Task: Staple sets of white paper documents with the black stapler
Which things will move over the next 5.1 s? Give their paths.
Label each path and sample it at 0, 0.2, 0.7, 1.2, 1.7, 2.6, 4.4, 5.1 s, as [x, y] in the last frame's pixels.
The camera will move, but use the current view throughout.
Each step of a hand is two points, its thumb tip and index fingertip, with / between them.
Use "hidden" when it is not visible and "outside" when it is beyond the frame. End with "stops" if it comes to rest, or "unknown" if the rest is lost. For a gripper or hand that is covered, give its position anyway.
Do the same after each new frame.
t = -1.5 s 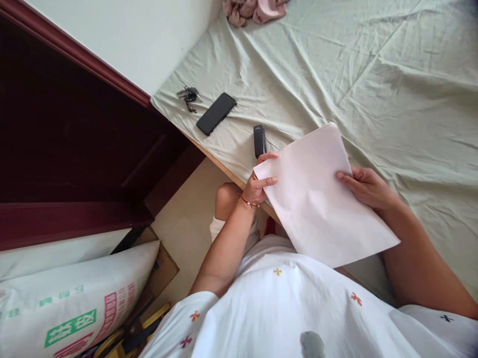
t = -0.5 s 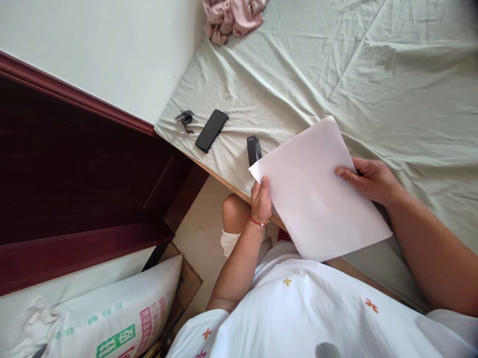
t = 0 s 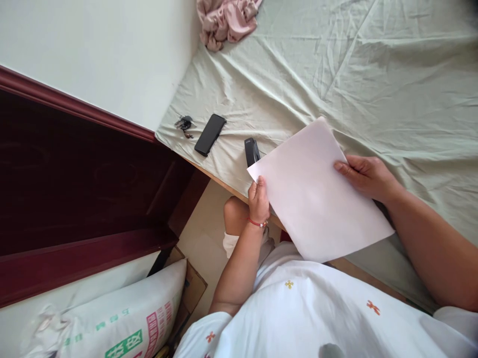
stack of white paper sheets: [314, 191] [315, 196] [318, 198] [324, 199] stops
left hand: [261, 175]/[268, 174] [263, 170]/[260, 181] [255, 173]/[249, 156] [257, 174]/[251, 159] [260, 171]/[250, 169] [260, 172]/[253, 160] [275, 284]/[270, 289] [282, 349]/[272, 318]

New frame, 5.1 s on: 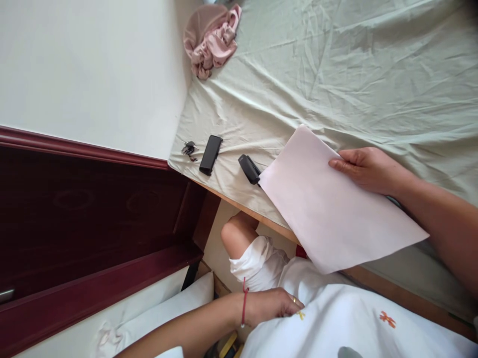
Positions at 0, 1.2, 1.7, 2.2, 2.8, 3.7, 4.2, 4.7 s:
stack of white paper sheets: [329, 201] [329, 200] [331, 208] [315, 195] [322, 197] [324, 203] [328, 205] [324, 201]
left hand: outside/[288, 339] [301, 310]/[288, 301] [258, 237]/[263, 243] [267, 198]/[265, 205] [259, 198]/[263, 199] [250, 199]/[260, 202] [253, 198]/[261, 193] [256, 198]/[265, 194]
right hand: [328, 163]/[343, 175] [329, 163]/[342, 175] [330, 174]/[337, 182] [330, 172]/[331, 171] [331, 169]/[332, 163] unknown

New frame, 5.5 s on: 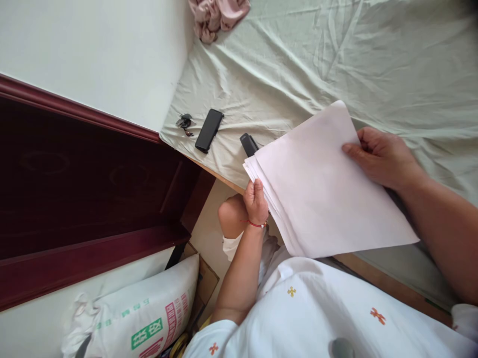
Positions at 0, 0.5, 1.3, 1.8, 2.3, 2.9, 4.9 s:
stack of white paper sheets: [326, 184] [321, 184] [319, 188] [315, 188] [247, 144] [294, 122] hidden
left hand: [257, 180]/[265, 183] [258, 179]/[265, 185] [263, 181]/[267, 180] [261, 179]/[264, 176] [216, 171]/[219, 166] [242, 171]/[235, 164] unknown
right hand: [343, 150]/[352, 153] [341, 149]/[348, 150] [343, 147]/[367, 161] [337, 151]/[346, 157] unknown

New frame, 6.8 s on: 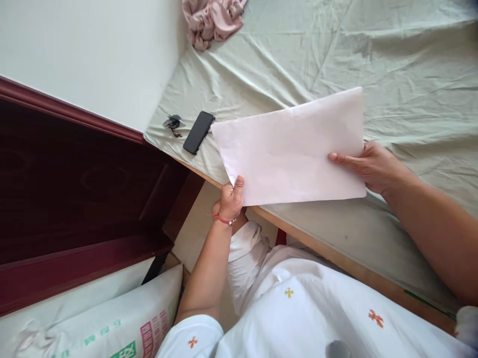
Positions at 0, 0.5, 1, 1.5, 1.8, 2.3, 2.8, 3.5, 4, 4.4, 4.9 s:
stack of white paper sheets: [293, 152] [289, 164] [333, 199] [337, 191] [330, 189] [329, 189] [328, 182] [325, 181] [329, 187] [321, 180] [315, 180]
left hand: [241, 176]/[246, 185] [237, 177]/[242, 183] [273, 179]/[266, 196] [256, 177]/[254, 172] [233, 170]/[231, 169] [240, 169]/[241, 163] [248, 168]/[248, 155] [248, 166]/[251, 159] [247, 168]/[245, 155] [243, 170]/[243, 177] [249, 169]/[243, 181]
right hand: [327, 156]/[328, 158] [367, 170]/[360, 152] [314, 157]/[321, 161] [305, 146]/[310, 152] [304, 145]/[311, 153] [309, 142]/[312, 150] [313, 137]/[315, 145] [311, 137]/[314, 146] [308, 143]/[314, 152] [309, 136]/[309, 144] [307, 139]/[308, 144]

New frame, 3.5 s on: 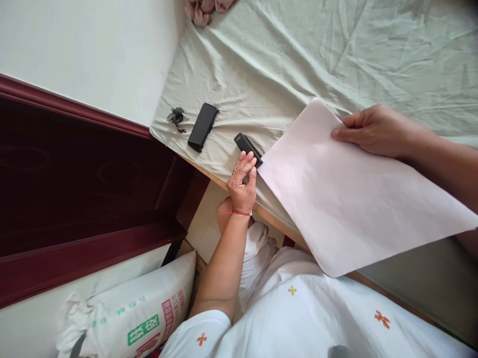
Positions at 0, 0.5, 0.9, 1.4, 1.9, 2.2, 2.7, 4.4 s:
stack of white paper sheets: [347, 189] [351, 197] [341, 189] [333, 188] [334, 188] [335, 185] [333, 185] [340, 189]
left hand: [255, 169]/[259, 160] [255, 171]/[253, 156] [251, 173]/[251, 179] [257, 171]/[250, 183] [250, 172]/[250, 181] [249, 172]/[250, 176] [249, 171]/[250, 173] unknown

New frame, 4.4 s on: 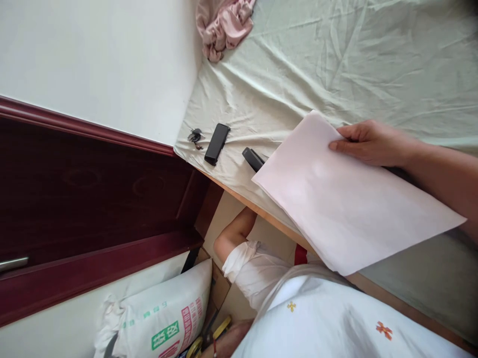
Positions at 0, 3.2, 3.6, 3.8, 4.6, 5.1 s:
stack of white paper sheets: [342, 193] [351, 201] [348, 202] [350, 204] [334, 191] [335, 190]
right hand: [328, 145]/[327, 154] [330, 150]/[336, 156] [329, 150]/[336, 157] [327, 155]/[329, 160] [329, 155]/[321, 142] [328, 149]/[324, 144]

